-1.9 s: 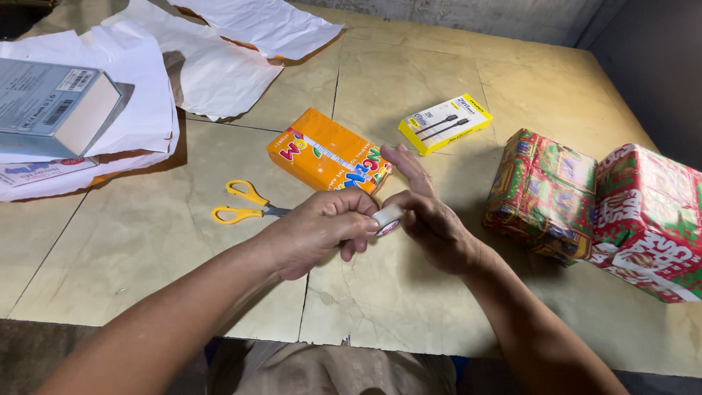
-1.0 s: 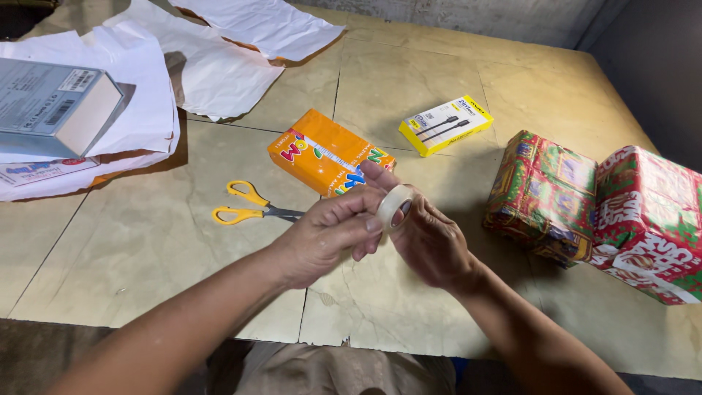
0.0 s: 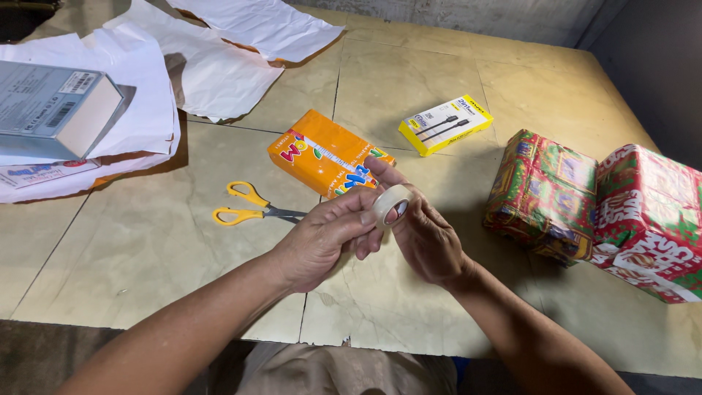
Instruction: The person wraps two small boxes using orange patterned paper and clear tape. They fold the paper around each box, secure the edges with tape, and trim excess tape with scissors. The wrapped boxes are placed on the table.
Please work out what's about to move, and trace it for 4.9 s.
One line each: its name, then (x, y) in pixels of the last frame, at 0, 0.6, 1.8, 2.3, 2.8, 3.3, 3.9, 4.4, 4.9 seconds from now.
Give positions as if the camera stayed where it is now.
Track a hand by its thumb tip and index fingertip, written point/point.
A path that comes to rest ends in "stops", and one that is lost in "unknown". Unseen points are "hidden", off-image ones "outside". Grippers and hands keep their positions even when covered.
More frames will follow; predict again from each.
roll of clear tape: (393, 205) (392, 208) (392, 207) (395, 207) (384, 203) (375, 206) (415, 159) (434, 149) (439, 154)
left hand: (371, 215)/(388, 216) (368, 212)/(384, 220) (374, 216)/(384, 220) (376, 215)/(387, 212) (363, 191)/(374, 186) (357, 192)/(350, 193) (402, 132)/(396, 130) (422, 134)/(415, 127) (430, 132)/(422, 128)
right hand: (416, 196)/(368, 166) (417, 200)/(369, 175) (419, 201)/(384, 211) (417, 208)/(385, 205) (392, 212)/(391, 201) (377, 220)/(378, 214) (414, 170)/(420, 164) (445, 133)/(447, 157) (447, 137)/(451, 159)

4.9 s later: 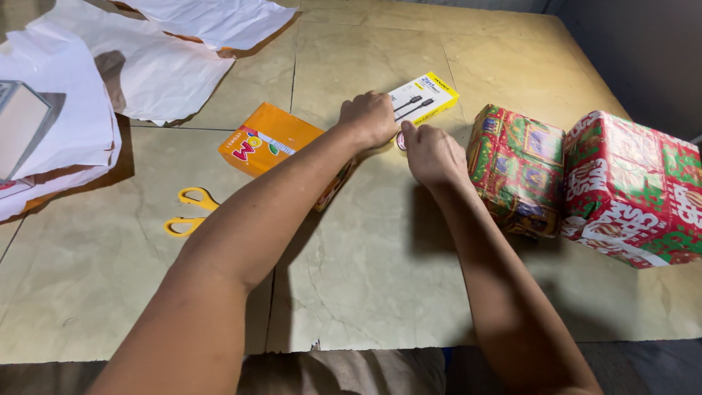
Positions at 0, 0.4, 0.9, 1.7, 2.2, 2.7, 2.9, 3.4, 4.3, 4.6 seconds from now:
orange gift-wrapped box: (274, 145) (274, 145) (274, 145) (552, 99) (507, 127) (530, 123) stops
light blue product box: (16, 126) (16, 126) (16, 126) (16, 126) (16, 126) (16, 126) outside outside outside (357, 3)
smaller orange wrapping sheet with white back: (214, 19) (214, 19) (214, 19) (214, 19) (214, 19) (214, 19) (214, 19) (214, 19) (214, 19) (205, 1)
left hand: (392, 118)/(385, 114) (385, 122)/(382, 113) (297, 90)/(268, 93) (253, 136)/(266, 144) (274, 157)/(269, 152) (144, 142)/(104, 64) (39, 186)/outside outside (162, 115)/(138, 71) (250, 66)/(241, 47)
right hand: (408, 122)/(416, 145) (408, 126)/(419, 136) (350, 177)/(378, 126) (514, 154)/(583, 113) (470, 193)/(516, 151) (462, 162)/(476, 140) (410, 155)/(423, 129) outside/(34, 61) outside (398, 14)/(382, 16)

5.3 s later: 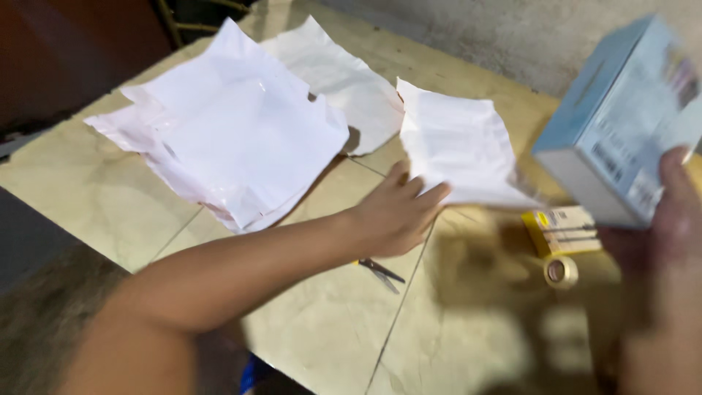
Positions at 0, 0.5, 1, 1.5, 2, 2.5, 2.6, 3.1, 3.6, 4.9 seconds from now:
light blue product box: (625, 121) (456, 242) (447, 261) (452, 242) (438, 243) (442, 239) (447, 240) (466, 252) (460, 261) (430, 269)
smaller orange wrapping sheet with white back: (458, 148) (433, 258) (446, 257) (441, 256) (447, 235) (447, 234) (454, 237) (439, 228) (439, 265) (432, 296)
larger orange wrapping sheet with white back: (236, 126) (236, 126) (236, 126) (236, 126) (236, 126) (236, 126) (236, 126) (236, 126) (236, 126) (227, 112)
left hand: (420, 230)/(434, 198) (326, 342)/(342, 309) (330, 349)/(343, 316) (321, 352)/(334, 323) (353, 300)/(380, 262) (382, 250)/(382, 205) (391, 247)/(409, 211) (426, 266)/(437, 220) (431, 270)/(439, 219) (335, 192)/(311, 144)
right hand: (682, 142)/(625, 125) (494, 215)/(475, 189) (462, 226)/(448, 212) (465, 210)/(453, 198) (441, 207)/(426, 193) (442, 208)/(426, 198) (443, 210)/(427, 196) (466, 180)/(477, 159) (468, 228)/(472, 222) (444, 275)/(453, 227)

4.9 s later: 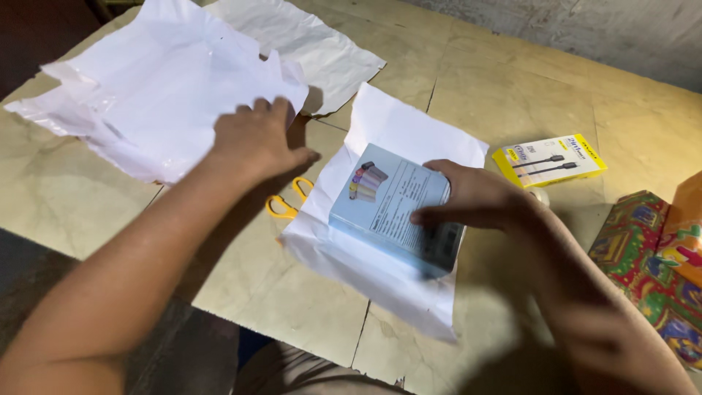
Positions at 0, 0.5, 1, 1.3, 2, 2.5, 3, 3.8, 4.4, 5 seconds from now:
light blue product box: (397, 208) (396, 206) (396, 206) (396, 206) (411, 205) (410, 207) (408, 165) (427, 170) (431, 116) (331, 57)
smaller orange wrapping sheet with white back: (386, 208) (386, 208) (386, 208) (386, 208) (386, 208) (396, 221) (409, 177) (443, 190) stops
larger orange wrapping sheet with white back: (181, 88) (187, 86) (208, 107) (218, 102) (414, 89) (586, 77) (701, 133) (603, 261) (653, 285) (486, 179)
left hand: (304, 158)/(273, 112) (187, 50)/(178, 33) (213, 96)/(212, 85) (272, 170)/(271, 168) (348, 237)/(339, 197) (400, 197)/(366, 176) (402, 154)/(383, 147) (401, 216)/(457, 145) (424, 155)/(446, 64) (348, 45)/outside
right hand: (417, 221)/(424, 178) (415, 281)/(417, 189) (392, 214)/(408, 143) (311, 105)/(351, 65) unknown

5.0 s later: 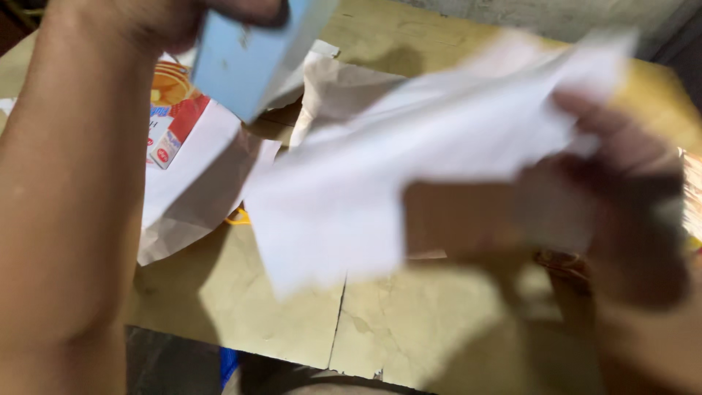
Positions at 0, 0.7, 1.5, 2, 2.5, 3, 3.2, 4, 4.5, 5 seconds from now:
light blue product box: (261, 49) (386, 212) (386, 212) (386, 212) (386, 212) (384, 210) (393, 194) (397, 182) stops
smaller orange wrapping sheet with white back: (340, 99) (360, 90) (267, 51) (220, 31) stops
larger orange wrapping sheet with white back: (428, 159) (391, 214) (394, 207) (393, 208) (385, 206) (385, 201) (395, 186) (400, 174) (395, 181) (396, 173)
left hand: (269, 34)/outside (377, 95)/(347, 58) unknown
right hand: (546, 153)/(548, 115) (468, 240)/(474, 201) (464, 251)/(453, 225) (462, 251)/(452, 228) (455, 252)/(449, 224) (437, 254)/(448, 215) (424, 263)/(437, 204) (471, 146)/(473, 124) (467, 152)/(463, 132) (457, 179)/(448, 161)

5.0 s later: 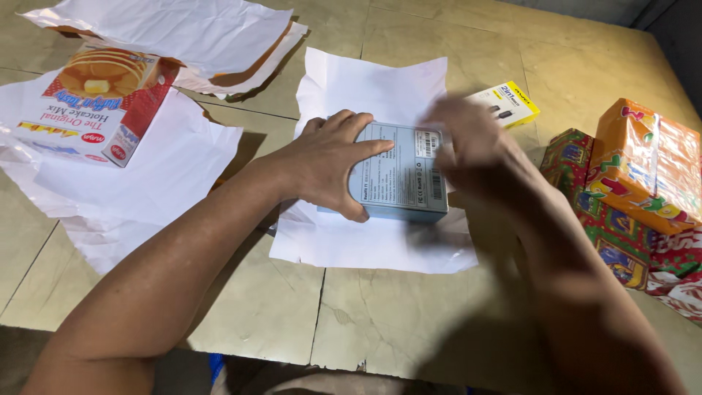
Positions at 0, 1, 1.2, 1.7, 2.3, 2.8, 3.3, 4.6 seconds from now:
light blue product box: (385, 171) (380, 168) (377, 170) (373, 156) (379, 159) (377, 160) (382, 158) (383, 164)
larger orange wrapping sheet with white back: (375, 167) (372, 157) (369, 153) (368, 160) (371, 156) (369, 156) (372, 156) (374, 168)
left hand: (352, 225)/(387, 148) (350, 220)/(380, 144) (351, 217)/(378, 150) (336, 192)/(335, 178) (339, 184)/(327, 175) (337, 184)/(321, 173) (355, 154)/(357, 140) (364, 166)/(366, 161)
right hand: (439, 170)/(430, 150) (399, 259)/(386, 245) (396, 237)/(383, 228) (381, 181)/(378, 178) (362, 235)/(361, 199) (377, 245)/(360, 195) (383, 226)/(369, 182) (371, 214)/(380, 178)

